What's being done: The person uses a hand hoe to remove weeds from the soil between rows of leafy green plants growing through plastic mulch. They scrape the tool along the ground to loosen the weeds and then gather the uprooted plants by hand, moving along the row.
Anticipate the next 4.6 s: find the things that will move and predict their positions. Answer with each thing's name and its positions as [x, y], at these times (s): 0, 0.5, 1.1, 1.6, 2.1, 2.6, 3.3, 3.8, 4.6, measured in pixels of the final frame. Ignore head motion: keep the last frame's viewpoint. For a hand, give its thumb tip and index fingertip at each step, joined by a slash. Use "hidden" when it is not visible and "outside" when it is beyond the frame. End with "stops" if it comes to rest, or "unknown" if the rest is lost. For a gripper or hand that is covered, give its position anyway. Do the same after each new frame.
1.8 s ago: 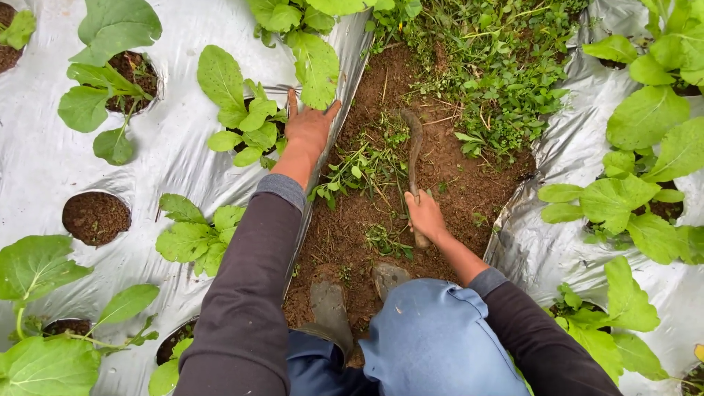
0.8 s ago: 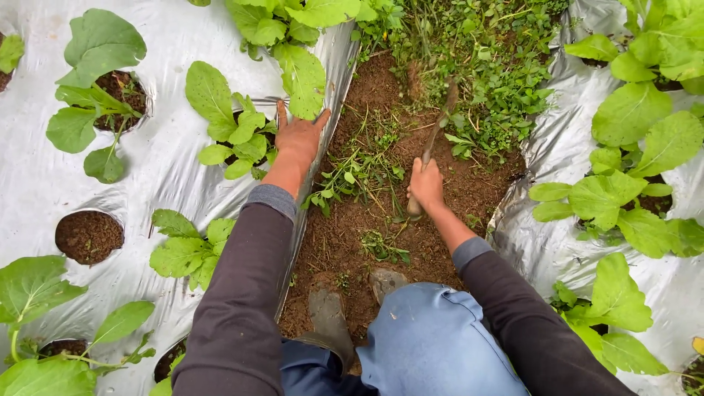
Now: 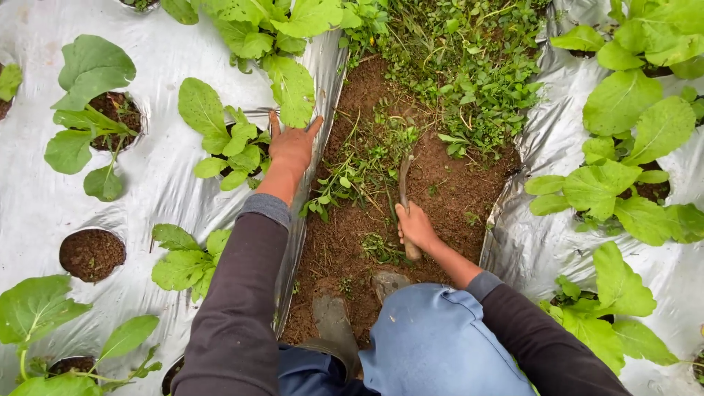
curved sickle with wooden handle: [403, 187] [432, 168] [570, 38] [503, 197] [485, 211] [462, 212] [428, 232] [457, 199] [479, 180]
pile of uprooted weeds: [357, 174] [374, 146] stops
left hand: [290, 152]/[318, 117] [326, 149]/[335, 128] [484, 160]/[517, 153] [491, 147]/[498, 136] [477, 144]/[480, 140] [462, 132]/[468, 128] [452, 136]/[454, 132] [446, 133]/[452, 126] [439, 129]/[444, 124]
right hand: [397, 203]/[396, 216] [426, 203]/[434, 202] [575, 96]/[595, 96] [483, 218]/[490, 219] [467, 224]/[483, 225] [444, 221]/[452, 223] [410, 236]/[414, 239] [438, 209]/[447, 210] [451, 194]/[458, 195]

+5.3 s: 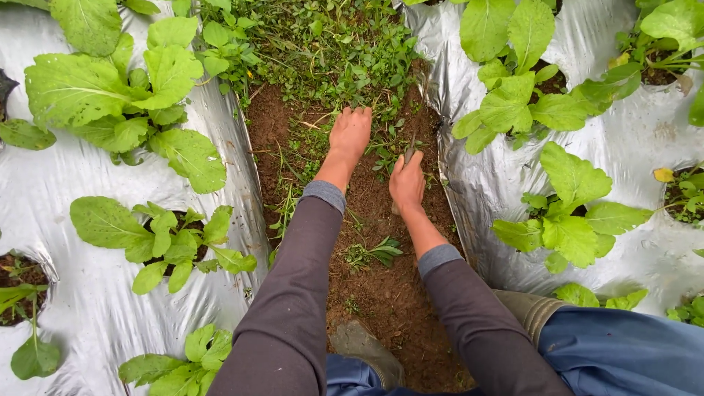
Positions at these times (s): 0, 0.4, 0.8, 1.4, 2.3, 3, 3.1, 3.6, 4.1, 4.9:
curved sickle with wooden handle: [414, 139] [410, 141] [412, 152] [418, 148] [409, 164] [402, 160] [398, 172] [395, 161] [398, 139] [391, 135]
right hand: [401, 159]/[411, 155] [400, 159]/[413, 154] [405, 172]/[416, 167] [410, 164]/[421, 159] [397, 178]/[408, 175] [388, 182]/[388, 185] [388, 190]/[389, 191] [382, 182]/[389, 180] [389, 158]/[386, 167] [384, 145]/[379, 155]

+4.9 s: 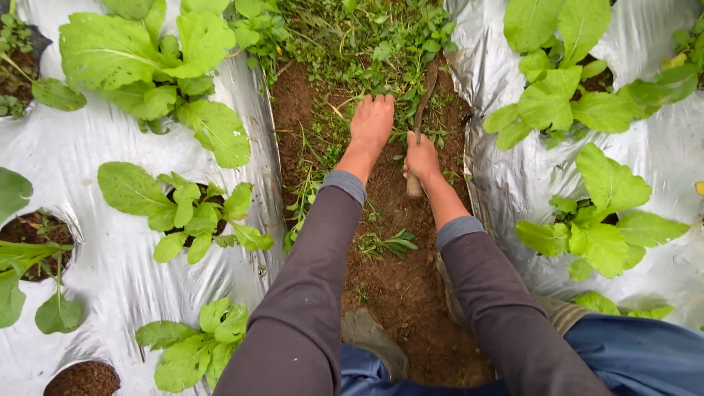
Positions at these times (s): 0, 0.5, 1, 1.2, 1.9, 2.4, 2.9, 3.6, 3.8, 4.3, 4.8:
curved sickle with wooden handle: [418, 119] [415, 100] [418, 125] [411, 140] [404, 171] [403, 152] [398, 165] [404, 166] [421, 164] [427, 166] [439, 163]
pile of uprooted weeds: [328, 143] [328, 143] [328, 143] [328, 143] [381, 142] [386, 137] [376, 142] [375, 145] [383, 137] [389, 131] [386, 137]
left hand: [383, 102]/[383, 97] [384, 99]/[384, 94] [377, 101]/[379, 92] [373, 100]/[374, 93] [388, 117]/[384, 90] [392, 114]/[409, 61] [372, 99]/[386, 90] [389, 103]/[390, 91] [353, 104]/[372, 83] [363, 116]/[373, 96] [367, 119]/[372, 98]
right hand: [410, 129]/[403, 139] [409, 127]/[402, 136] [407, 141]/[398, 152] [403, 157]/[395, 166] [389, 189]/[388, 200] [397, 180]/[400, 190] [389, 189]/[390, 198] [392, 191]/[391, 200] [408, 181]/[406, 191] [413, 181]/[413, 188] [418, 175]/[418, 182]

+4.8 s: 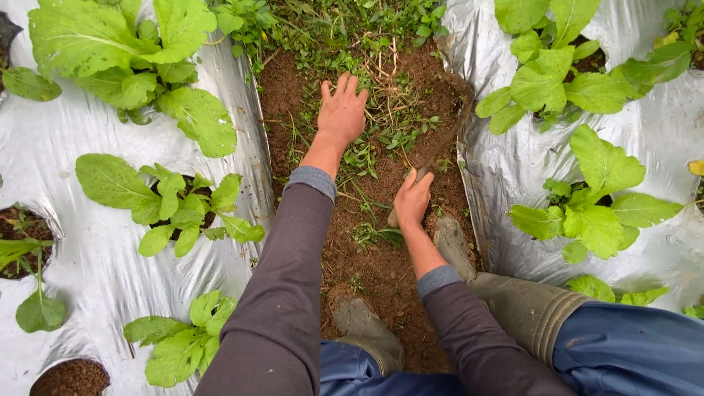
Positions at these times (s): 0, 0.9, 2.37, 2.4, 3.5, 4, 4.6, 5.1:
curved sickle with wooden handle: [432, 157] [412, 146] [377, 186] [384, 183] [383, 174] [401, 172] [419, 183] [421, 177]
pile of uprooted weeds: [376, 130] [372, 128] [365, 136] [365, 136] [354, 139] [358, 139] [366, 139] [368, 146]
left hand: [358, 114]/[363, 93] [360, 117]/[359, 101] [357, 114]/[358, 94] [355, 114]/[358, 94] [340, 110]/[335, 90] [345, 110]/[339, 91] [354, 111]/[350, 91] [358, 114]/[353, 93]
right hand: [411, 170]/[411, 177] [396, 163]/[390, 172] [365, 203]/[362, 212] [370, 197]/[366, 206] [375, 192]/[367, 203] [387, 192]/[377, 202] [404, 199]/[399, 209] [405, 193]/[395, 205]

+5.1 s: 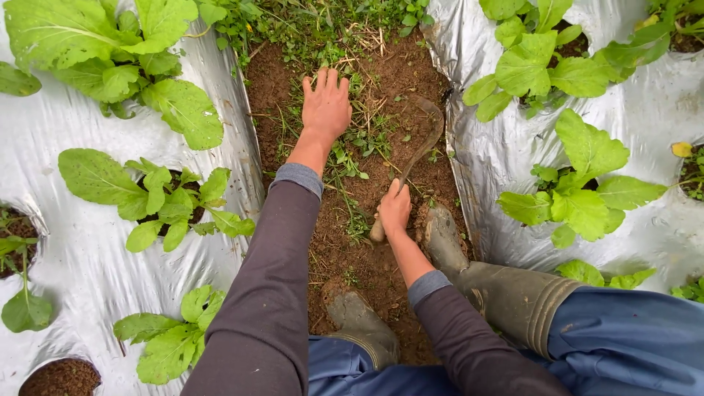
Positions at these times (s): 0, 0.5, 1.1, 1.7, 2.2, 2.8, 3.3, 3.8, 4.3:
curved sickle with wooden handle: [411, 164] [388, 152] [423, 55] [397, 95] [394, 82] [381, 110] [379, 113] [376, 101] [376, 145]
pile of uprooted weeds: [359, 134] [353, 130] [342, 120] [342, 120] [342, 120] [338, 119] [334, 119] [335, 115] [340, 124]
left hand: [347, 101]/[342, 80] [338, 105]/[332, 83] [327, 112]/[328, 86] [321, 143]/[311, 106] [316, 152]/[302, 102] [315, 149]/[309, 94] [308, 147]/[304, 94] [301, 144]/[299, 90] [308, 122]/[311, 89]
right hand: [396, 180]/[387, 193] [378, 173]/[369, 185] [453, 86]/[473, 89] [394, 120]/[393, 135] [390, 113]/[390, 125] [383, 130]/[385, 143] [381, 136]/[382, 149] [378, 121]/[380, 133] [378, 162]/[387, 156]

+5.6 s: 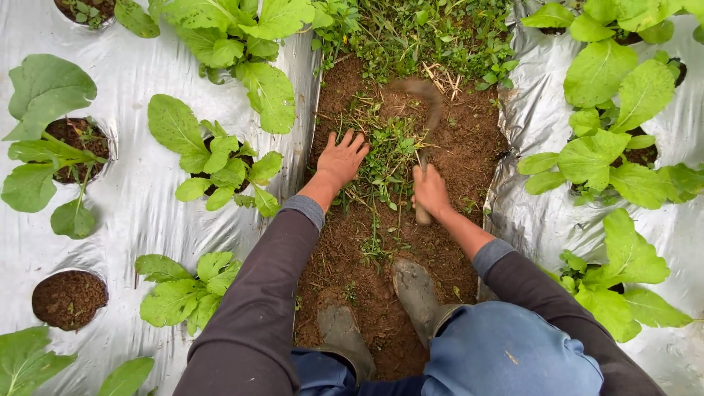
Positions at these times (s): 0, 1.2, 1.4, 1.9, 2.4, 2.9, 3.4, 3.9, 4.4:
curved sickle with wooden handle: [422, 152] [438, 153] [404, 182] [437, 168] [414, 203] [416, 152] [411, 173] [432, 141] [434, 178]
pile of uprooted weeds: [385, 157] [385, 158] [383, 157] [389, 171] [376, 183] [375, 176] [376, 172] [388, 173] [388, 168]
left hand: [357, 173]/[364, 147] [354, 159]/[361, 147] [364, 164]/[363, 137] [368, 175]/[365, 151] [352, 166]/[342, 140] [334, 142]/[331, 119] [340, 161]/[335, 153] [363, 175]/[343, 156] [363, 177]/[342, 163]
right hand: [416, 169]/[415, 179] [424, 173]/[421, 184] [406, 201]/[409, 211] [431, 188]/[431, 202] [417, 215]/[424, 228] [414, 173]/[423, 171] [425, 189]/[427, 192] [434, 168]/[441, 169] [427, 205]/[437, 202]

